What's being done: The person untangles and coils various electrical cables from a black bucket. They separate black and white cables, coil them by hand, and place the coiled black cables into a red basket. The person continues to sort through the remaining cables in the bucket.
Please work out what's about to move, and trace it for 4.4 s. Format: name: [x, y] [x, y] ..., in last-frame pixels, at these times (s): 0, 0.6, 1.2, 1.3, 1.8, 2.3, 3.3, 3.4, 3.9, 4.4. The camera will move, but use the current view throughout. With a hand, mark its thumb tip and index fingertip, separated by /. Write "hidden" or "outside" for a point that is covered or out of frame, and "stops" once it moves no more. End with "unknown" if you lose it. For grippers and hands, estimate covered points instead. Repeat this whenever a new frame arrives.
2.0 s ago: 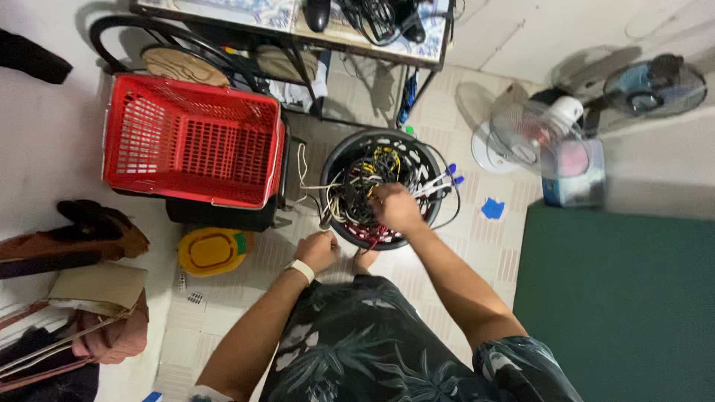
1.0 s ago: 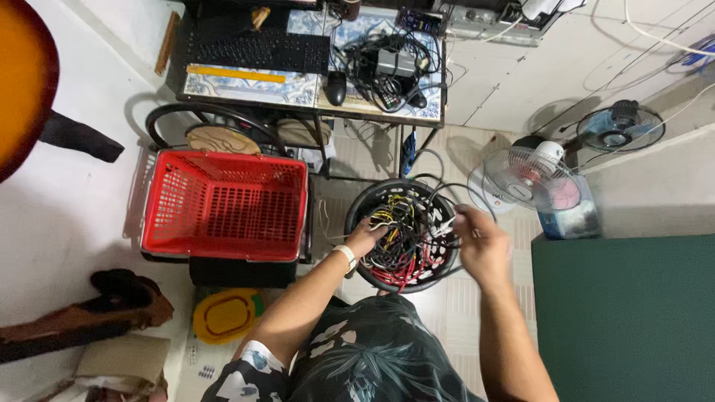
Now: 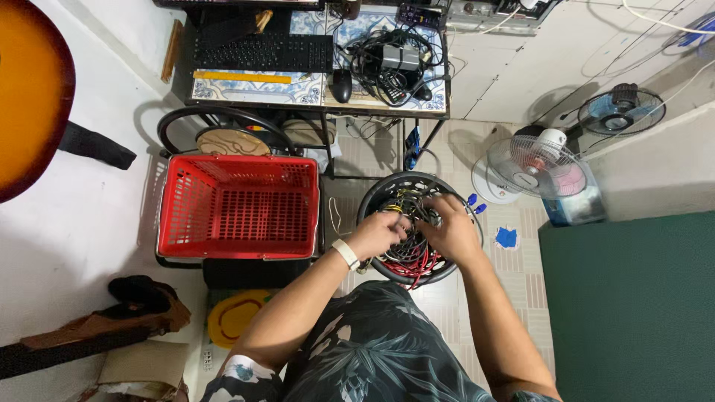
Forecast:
long black power cable: [420, 218] [447, 212] [499, 158] [490, 153] [405, 202] [375, 213] [476, 171] [457, 211] [413, 223] [419, 222]
thin white cable: [338, 219] [363, 232] [370, 230] [375, 230] [355, 230] [358, 231] [362, 233] [381, 228] hidden hidden
left hand: [398, 235]/[409, 228] [351, 213]/[352, 210] [364, 224]/[366, 215] [372, 230]/[372, 220] [418, 252]/[397, 194] [381, 190]/[391, 199] [354, 221]/[351, 216] [385, 222]/[378, 208] [396, 231]/[388, 212] [407, 222]/[419, 211]
right hand: [421, 225]/[426, 202] [435, 211]/[442, 205] [497, 155]/[504, 155] [489, 154]/[496, 151] [413, 181]/[410, 174] [419, 228]/[428, 205] [504, 177]/[494, 183] [470, 190]/[463, 197] [416, 232]/[413, 221] [422, 253]/[420, 211]

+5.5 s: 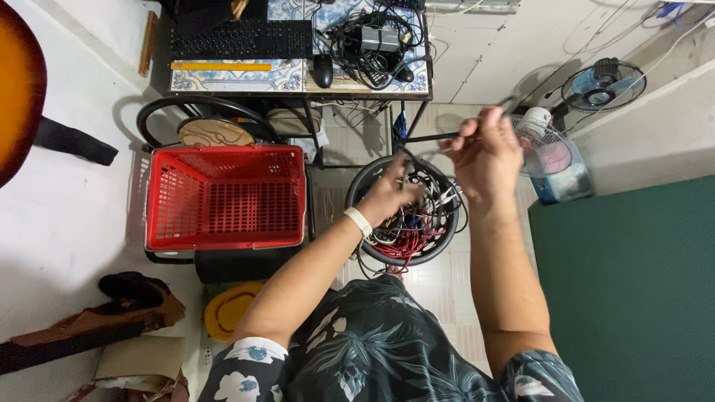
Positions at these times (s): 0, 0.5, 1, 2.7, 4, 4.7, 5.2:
long black power cable: [447, 136] [375, 175] [384, 157] [614, 150] [620, 231] [460, 274] [477, 271]
left hand: [418, 192]/[403, 151] [372, 136]/[385, 146] [387, 129]/[382, 110] [427, 258]/[424, 245] [371, 269]/[370, 276] [437, 249]/[433, 245] [418, 260]/[417, 250]
right hand: [500, 112]/[485, 118] [396, 224]/[399, 188] [411, 178]/[403, 181] outside unknown

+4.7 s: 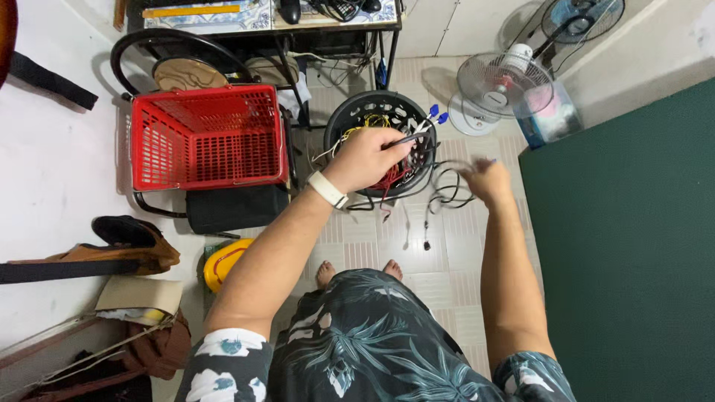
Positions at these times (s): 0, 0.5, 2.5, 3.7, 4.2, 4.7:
long black power cable: [430, 173] [448, 172] [610, 176] [399, 205] [497, 129] [451, 164]
left hand: [406, 148]/[405, 150] [397, 176]/[396, 168] [364, 145]/[368, 150] [386, 183]/[386, 178] [380, 162]/[378, 159] [308, 143]/[309, 143]
right hand: [459, 173]/[473, 166] [473, 152]/[483, 151] [676, 132]/[713, 100] [447, 148]/[453, 119] [616, 113]/[606, 115] unknown

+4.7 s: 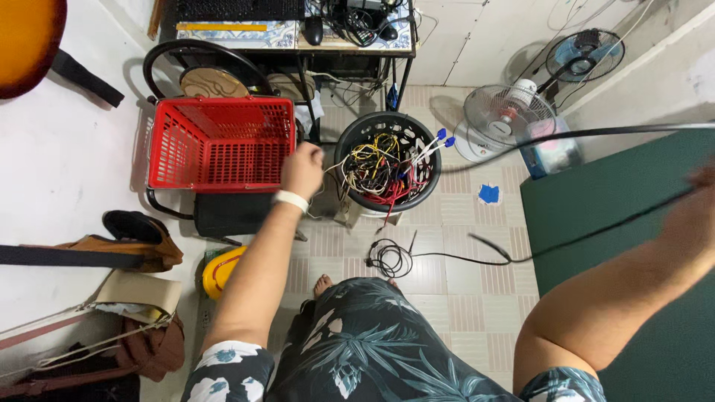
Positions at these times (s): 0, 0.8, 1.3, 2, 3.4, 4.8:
long black power cable: [462, 177] [402, 218] [385, 190] [384, 192] [396, 211] [377, 145]
thin white cable: [335, 170] [334, 185] stops
left hand: [322, 152]/[323, 152] [324, 140]/[338, 144] [343, 140]/[371, 173] [329, 156]/[340, 156] [387, 174]/[385, 164] [248, 127]/[259, 131]

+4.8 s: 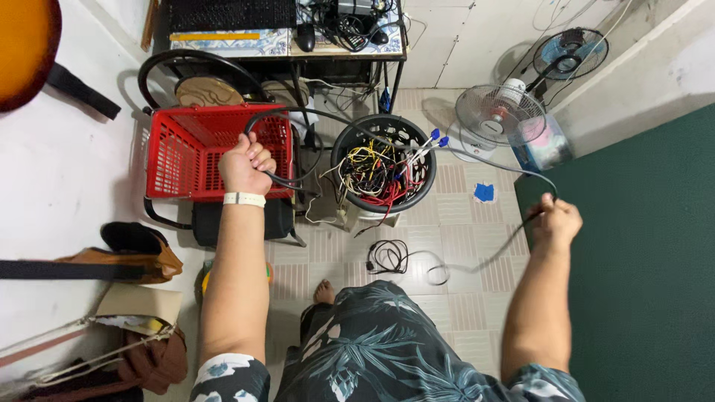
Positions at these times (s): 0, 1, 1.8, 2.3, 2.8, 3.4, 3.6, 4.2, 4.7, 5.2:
long black power cable: [369, 145] [296, 146] [390, 230] [392, 193] [391, 206] [388, 198] [387, 200] [390, 212] [350, 178] [291, 138]
left hand: [239, 133]/[250, 136] [237, 122]/[248, 125] [354, 167]/[362, 168] [375, 179]/[385, 194] [386, 205]/[385, 204] [353, 181]/[365, 192] [352, 179]/[366, 196] [381, 212]/[387, 212] [297, 158]/[312, 159] [216, 146]/[230, 148]
right hand: [531, 198]/[535, 200] [443, 249]/[456, 253] [440, 187]/[439, 190] [446, 137]/[453, 145] [410, 182]/[407, 181] [407, 177]/[406, 179] [406, 180]/[405, 182] [404, 191]/[401, 187] [394, 252]/[393, 243] [504, 188]/[500, 186]

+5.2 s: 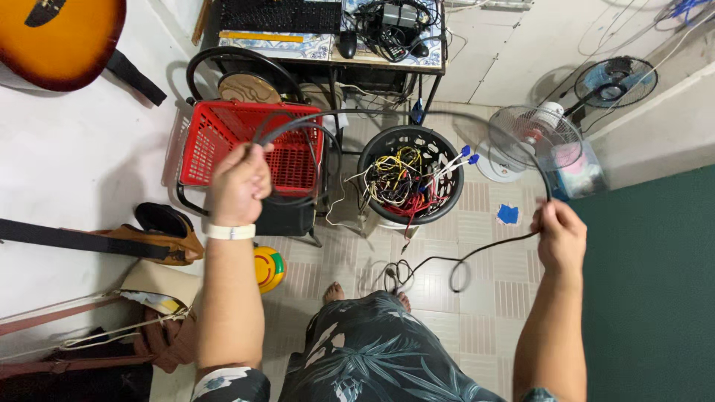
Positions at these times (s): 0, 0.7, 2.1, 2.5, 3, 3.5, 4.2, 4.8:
long black power cable: [324, 145] [316, 185] [399, 177] [400, 209] [403, 200] [394, 206] [327, 134] [303, 142]
left hand: [254, 147]/[267, 150] [317, 153]/[316, 157] [376, 160]/[378, 162] [392, 194]/[397, 196] [383, 184]/[388, 190] [393, 181]/[386, 192] [292, 102]/[286, 121] [254, 101]/[252, 120]
right hand: [529, 218]/[525, 215] [434, 248]/[430, 252] [419, 182]/[420, 174] [415, 200]/[415, 193] [424, 184]/[426, 180] [413, 186]/[421, 181] [439, 228]/[440, 223] [566, 222]/[564, 218]

